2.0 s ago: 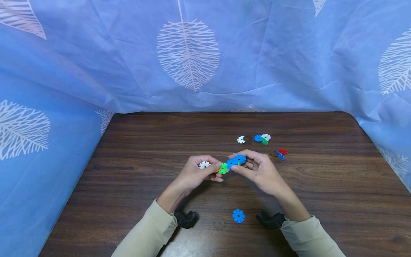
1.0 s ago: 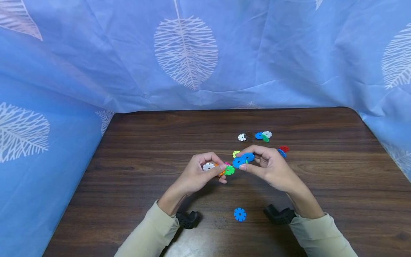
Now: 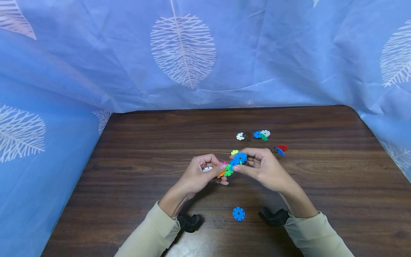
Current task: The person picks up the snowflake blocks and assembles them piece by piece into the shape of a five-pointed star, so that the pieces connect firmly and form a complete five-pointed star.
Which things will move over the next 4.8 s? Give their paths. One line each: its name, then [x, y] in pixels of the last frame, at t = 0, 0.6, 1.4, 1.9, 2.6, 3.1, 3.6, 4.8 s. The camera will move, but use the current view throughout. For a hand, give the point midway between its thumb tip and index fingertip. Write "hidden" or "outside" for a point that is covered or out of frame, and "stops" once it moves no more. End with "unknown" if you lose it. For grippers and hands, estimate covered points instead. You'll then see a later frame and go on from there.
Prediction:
white, orange and green snowflake block assembly: [222, 173] [225, 182] [212, 177] [214, 175] [216, 174] [216, 180] [214, 183] [220, 194]
blue and light green snowflake block cluster: [238, 160] [224, 158] [213, 155] [212, 154] [212, 154] [212, 158] [207, 163] [213, 168]
pink snowflake block: [224, 164] [226, 166] [228, 169] [227, 160] [227, 159] [225, 163] [222, 164] [228, 172]
red, blue and brown snowflake block cluster: [280, 150] [280, 150] [280, 150] [280, 150] [280, 150] [280, 150] [280, 150] [236, 163]
left hand: [230, 170] [230, 165] [223, 157] [221, 156] [221, 157] [222, 162] [224, 167] [233, 173]
right hand: [239, 165] [234, 162] [231, 166] [234, 162] [233, 161] [232, 164] [289, 142] [241, 162]

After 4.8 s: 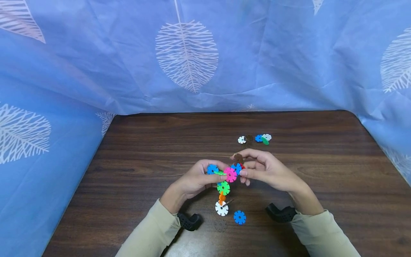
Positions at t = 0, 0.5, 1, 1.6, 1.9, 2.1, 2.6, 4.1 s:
white, orange and green snowflake block assembly: [222, 196] [221, 188] [220, 186] [220, 185] [220, 185] [222, 186] [223, 187] [224, 192]
blue and light green snowflake block cluster: [215, 171] [212, 166] [212, 166] [211, 166] [211, 166] [213, 166] [214, 168] [209, 180]
pink snowflake block: [230, 174] [228, 167] [228, 166] [228, 166] [228, 166] [229, 167] [228, 167] [220, 171]
red, blue and brown snowflake block cluster: [238, 166] [241, 159] [239, 158] [239, 157] [240, 157] [240, 158] [239, 158] [221, 157]
left hand: [235, 176] [230, 169] [230, 168] [229, 168] [230, 169] [231, 169] [231, 170] [227, 162]

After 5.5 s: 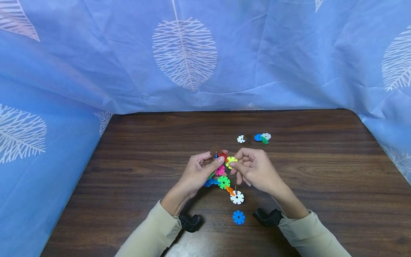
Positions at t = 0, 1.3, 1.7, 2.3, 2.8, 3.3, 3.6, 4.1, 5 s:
white, orange and green snowflake block assembly: [231, 191] [218, 186] [220, 187] [224, 191] [225, 185] [225, 182] [227, 180] [225, 179] [223, 176]
blue and light green snowflake block cluster: [210, 182] [199, 179] [201, 180] [204, 181] [203, 179] [204, 179] [204, 180] [203, 178] [207, 176]
pink snowflake block: [220, 170] [210, 168] [211, 168] [214, 170] [213, 167] [212, 168] [212, 169] [210, 169] hidden
red, blue and brown snowflake block cluster: [220, 157] [207, 152] [209, 153] [214, 155] [211, 153] [208, 154] [204, 154] stops
yellow snowflake block: [231, 163] [219, 162] [220, 162] [223, 165] [222, 160] [220, 160] [218, 158] stops
white and brown snowflake block cluster: [245, 139] [243, 142] [235, 140] [228, 154] [235, 151] stops
left hand: [230, 157] [220, 154] [222, 154] [225, 156] [222, 153] [223, 158] stops
right hand: [236, 166] [252, 140] [244, 144] [236, 159] [245, 156] [239, 156] [239, 151] [235, 151] [235, 154]

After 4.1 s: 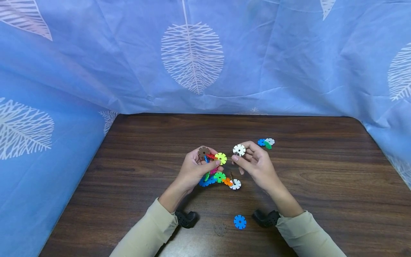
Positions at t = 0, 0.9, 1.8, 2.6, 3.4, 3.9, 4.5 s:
white, orange and green snowflake block assembly: [228, 182] [226, 179] [232, 182] [230, 186] [238, 179] [241, 176] [236, 174]
blue and light green snowflake block cluster: [206, 181] [210, 179] [214, 182] [213, 184] [238, 192] [231, 193] [225, 190]
pink snowflake block: [214, 172] hidden hidden hidden [229, 186] [222, 183] [217, 181]
red, blue and brown snowflake block cluster: [207, 156] [208, 158] [210, 163] [209, 164] [219, 187] [212, 181] [207, 180]
yellow snowflake block: [220, 158] [222, 159] [225, 161] [225, 165] [223, 175] [216, 171] [212, 169]
white and brown snowflake block cluster: [237, 153] [237, 155] [239, 155] [238, 159] [220, 160] [218, 157] [214, 155]
left hand: [223, 159] [225, 162] [228, 164] [229, 167] [227, 159] [225, 154] [222, 152]
right hand: [239, 154] [239, 157] [241, 159] [240, 164] [231, 166] [240, 169] [246, 220]

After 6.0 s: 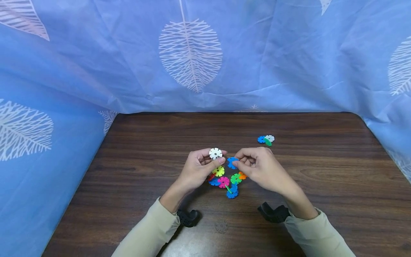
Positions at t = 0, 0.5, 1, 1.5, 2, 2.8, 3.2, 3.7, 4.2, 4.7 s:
white, orange and green snowflake block assembly: [241, 176] [243, 175] [237, 168] [235, 171] [243, 183] [236, 172] [234, 168] [235, 166] stops
blue and light green snowflake block cluster: [232, 191] [235, 192] [229, 186] [226, 189] [231, 202] [227, 193] [226, 185] [230, 181] [230, 182] [235, 183]
pink snowflake block: [223, 182] [225, 182] [219, 179] [217, 181] [221, 190] [218, 183] [217, 178] [221, 177] [221, 177] [225, 178]
red, blue and brown snowflake block cluster: [213, 181] [214, 181] [209, 180] [207, 181] [210, 188] [208, 184] [208, 181] [211, 180] [212, 181] [215, 183]
yellow snowflake block: [219, 171] [218, 169] [213, 168] [211, 170] [215, 177] [212, 171] [213, 173] [215, 172] stops
white and brown snowflake block cluster: [216, 156] [214, 154] [208, 153] [207, 154] [214, 160] [210, 154] [208, 155] [208, 157] stops
blue snowflake block: [232, 163] [230, 160] [224, 159] [223, 161] [228, 170] [225, 161] stops
blue, green and white snowflake block cluster: [266, 140] [266, 140] [266, 140] [259, 138] [233, 149] [242, 146] [240, 150] stops
right hand: [238, 166] [237, 161] [280, 136] [269, 142] [244, 156] [242, 151] [241, 154] [239, 155] stops

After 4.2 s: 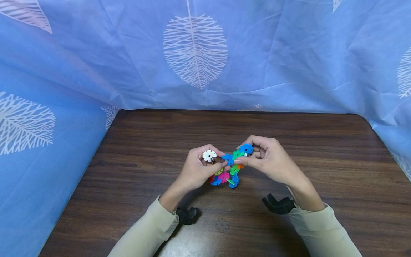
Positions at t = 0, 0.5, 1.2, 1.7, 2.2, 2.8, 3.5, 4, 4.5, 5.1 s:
white, orange and green snowflake block assembly: [239, 167] [241, 168] [236, 154] [235, 158] [225, 152] [230, 154] [233, 148] [237, 149] [237, 152] [245, 155]
blue and light green snowflake block cluster: [233, 182] [238, 183] [238, 174] [240, 176] [233, 171] [239, 174] hidden hidden [253, 173] [253, 175]
pink snowflake block: [224, 177] [227, 178] [224, 172] [225, 175] [221, 172] [225, 175] [231, 176] [240, 181] [235, 176] [236, 176]
red, blue and brown snowflake block cluster: [215, 181] [217, 182] [214, 178] [216, 183] [212, 181] [216, 185] [224, 186] [230, 191] [226, 189] [227, 186]
yellow snowflake block: [219, 172] [220, 172] [212, 168] [212, 173] [208, 170] [211, 173] [217, 173] [222, 177] [218, 175] [220, 174]
white and brown snowflake block cluster: [211, 157] [211, 157] [200, 154] [200, 160] hidden hidden hidden hidden hidden hidden
blue snowflake block: [228, 159] [229, 158] [218, 152] [215, 156] [206, 155] [212, 161] [216, 161] [221, 163] [216, 161] [219, 160]
blue, green and white snowflake block cluster: [243, 151] [243, 151] [228, 142] [222, 145] [215, 145] [216, 146] [218, 145] [221, 146] [217, 144] [219, 144]
brown snowflake block: [222, 225] [222, 225] [222, 225] [222, 225] [222, 225] [226, 195] [230, 156] [233, 158] [228, 157] [231, 155]
left hand: [230, 162] [231, 161] [223, 154] [224, 155] [222, 156] [222, 154] [225, 149] stops
right hand: [243, 157] [241, 156] [243, 147] [238, 153] unknown

